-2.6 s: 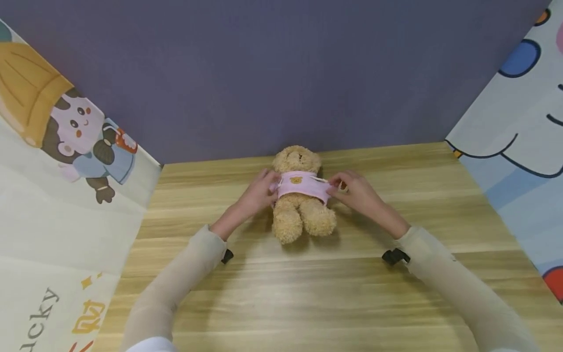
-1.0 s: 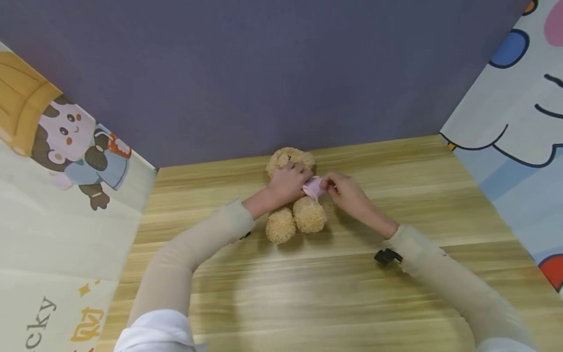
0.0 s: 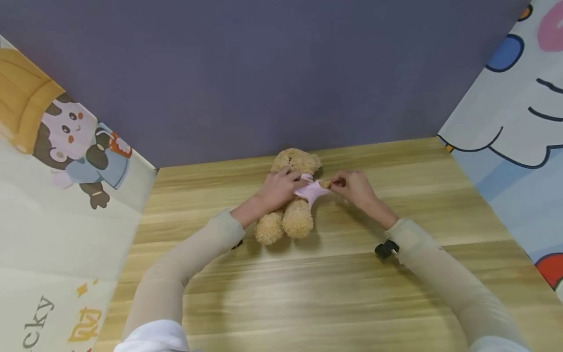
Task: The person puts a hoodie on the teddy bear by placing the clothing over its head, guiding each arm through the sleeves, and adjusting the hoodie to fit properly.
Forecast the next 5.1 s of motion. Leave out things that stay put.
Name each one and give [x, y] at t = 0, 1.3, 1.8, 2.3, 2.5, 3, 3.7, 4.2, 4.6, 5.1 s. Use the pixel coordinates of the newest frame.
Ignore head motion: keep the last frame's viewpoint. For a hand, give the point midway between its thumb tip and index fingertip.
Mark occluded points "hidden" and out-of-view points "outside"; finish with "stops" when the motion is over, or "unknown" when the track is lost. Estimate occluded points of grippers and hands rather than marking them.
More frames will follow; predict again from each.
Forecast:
tan teddy bear: [291, 199] [295, 190] [300, 191] [302, 190] [299, 191] [301, 190] [305, 194] [306, 199] [305, 204] [301, 206]
small pink hoodie: [309, 190] [294, 180] [297, 181] [300, 181] [297, 182] [298, 183] [301, 190] [304, 196] [304, 200] [301, 202]
left hand: [311, 189] [275, 180] [276, 185] [276, 184] [274, 185] [276, 189] [280, 193] [280, 197] [280, 201] [275, 201]
right hand: [334, 184] [327, 177] [325, 181] [328, 178] [334, 175] [330, 174] [324, 175] [334, 186] [333, 185] [337, 193]

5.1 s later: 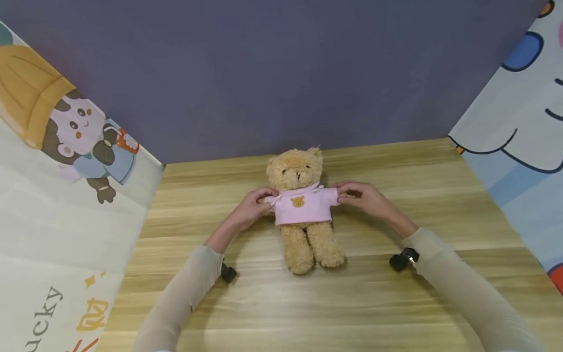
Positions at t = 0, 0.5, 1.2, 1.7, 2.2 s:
tan teddy bear: [303, 209] [306, 200] [306, 193] [308, 192] hidden
small pink hoodie: [303, 205] [304, 189] [304, 182] [305, 182] hidden
left hand: [277, 203] [274, 199] [278, 189] [282, 196] unknown
right hand: [340, 198] [345, 188] [333, 181] [332, 190] unknown

